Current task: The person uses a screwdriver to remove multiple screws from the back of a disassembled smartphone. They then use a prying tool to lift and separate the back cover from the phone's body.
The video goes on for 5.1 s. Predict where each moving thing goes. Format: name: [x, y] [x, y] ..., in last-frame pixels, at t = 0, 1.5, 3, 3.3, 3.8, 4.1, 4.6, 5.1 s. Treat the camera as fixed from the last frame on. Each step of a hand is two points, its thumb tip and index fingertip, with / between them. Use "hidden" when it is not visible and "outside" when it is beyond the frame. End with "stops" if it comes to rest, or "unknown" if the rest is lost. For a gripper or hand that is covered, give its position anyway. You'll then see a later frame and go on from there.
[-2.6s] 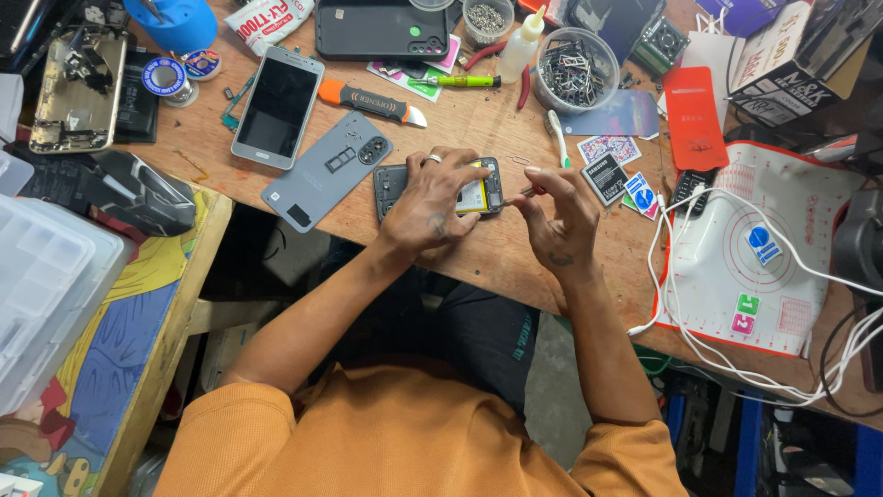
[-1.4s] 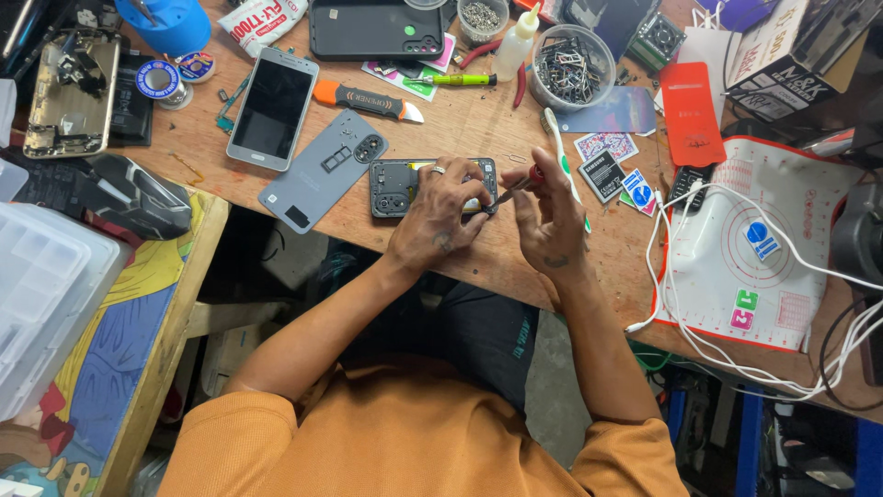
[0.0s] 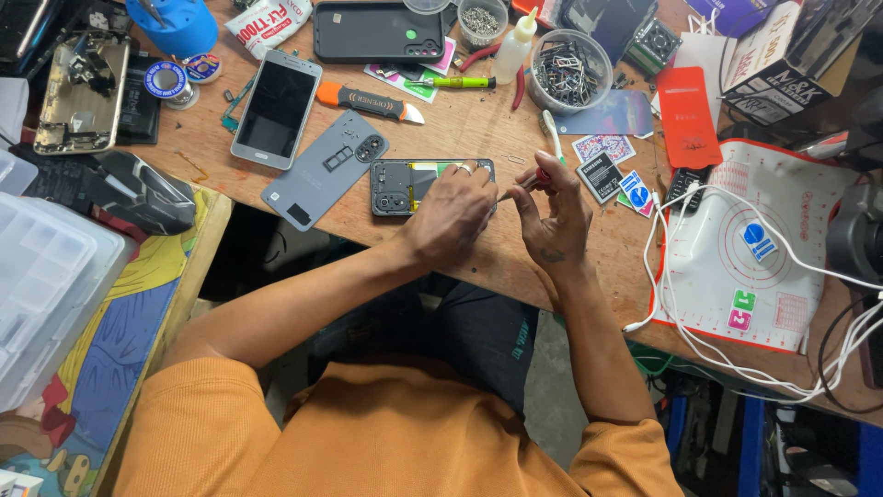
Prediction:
left hand: [485, 209]/[483, 203] [337, 135]/[333, 131] [483, 215]/[483, 184] stops
right hand: [510, 193]/[538, 155] [510, 193]/[538, 155] [485, 196]/[518, 163] [498, 195]/[516, 156] [515, 192]/[530, 159] [511, 191]/[525, 157] [494, 205]/[519, 166] [507, 191]/[522, 155]

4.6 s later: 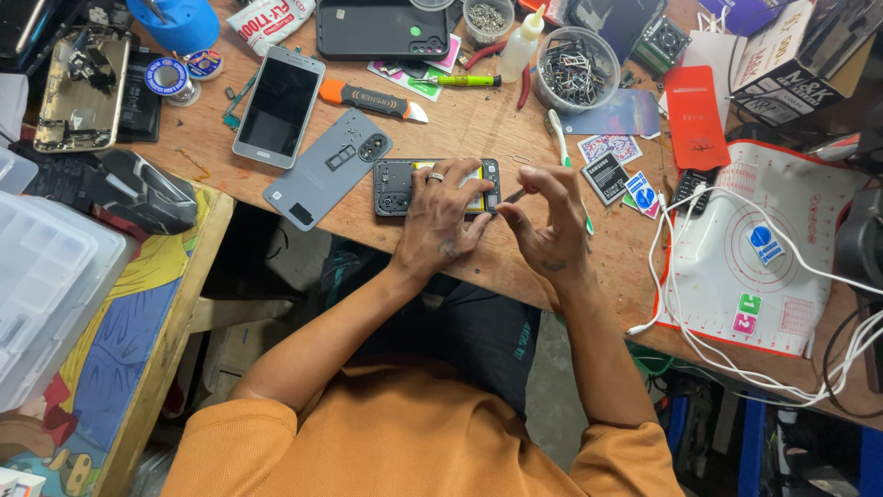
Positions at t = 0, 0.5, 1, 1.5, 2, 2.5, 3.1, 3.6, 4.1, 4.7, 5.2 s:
red-handled precision screwdriver: [521, 193] [524, 194] [528, 187] [536, 186] [534, 182] [538, 182] [536, 184] [534, 182] [530, 177] [526, 174] [523, 171]
left hand: [489, 220]/[490, 187] [488, 221]/[491, 188] [488, 220]/[489, 188] [490, 221]/[491, 192] [499, 207]/[492, 208] [487, 211]/[495, 199] [359, 123]/[352, 119] [377, 148]/[386, 134] [493, 221]/[489, 163] [494, 224]/[491, 171] [495, 225]/[491, 174]
right hand: [501, 209]/[526, 171] [513, 195]/[530, 160] [525, 190]/[543, 153] [525, 192]/[555, 155] [521, 188]/[548, 152] [522, 187]/[551, 151] [523, 187]/[549, 152] [514, 193]/[547, 151] [515, 186]/[546, 148] [502, 183]/[529, 152] [508, 179]/[526, 143]

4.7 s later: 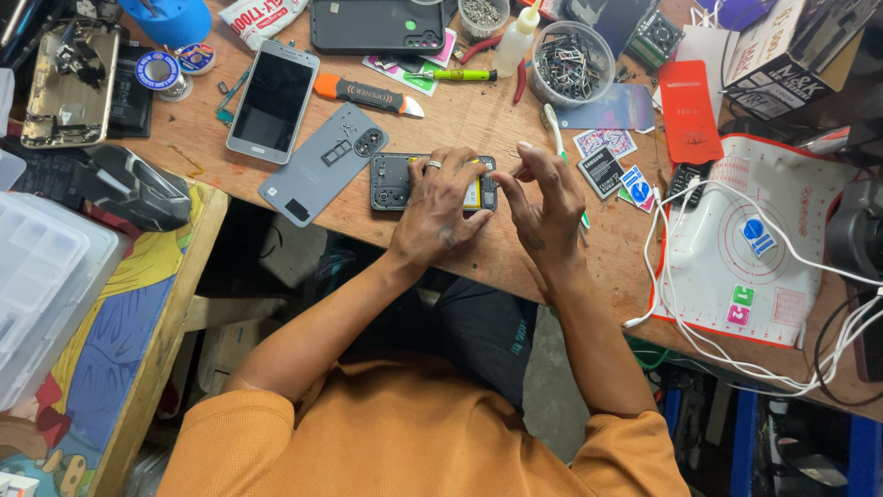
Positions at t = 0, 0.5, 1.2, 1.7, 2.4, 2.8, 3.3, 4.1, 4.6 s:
red-handled precision screwdriver: [520, 170] [517, 166] [516, 167] [521, 174] [523, 173] [523, 173] [521, 173] [535, 166] [542, 167]
left hand: [489, 220]/[485, 167] [490, 221]/[485, 170] [487, 221]/[483, 170] [492, 205]/[488, 182] [495, 203]/[489, 185] [495, 204]/[493, 186] [497, 204]/[492, 191] [481, 203]/[495, 179] [489, 196]/[490, 185]
right hand: [497, 179]/[524, 147] [503, 174]/[520, 138] [493, 180]/[515, 145] [508, 175]/[524, 147] [509, 176]/[529, 145] [510, 172]/[526, 135] [513, 178]/[531, 142] [515, 177]/[537, 139] [532, 167]/[561, 131]

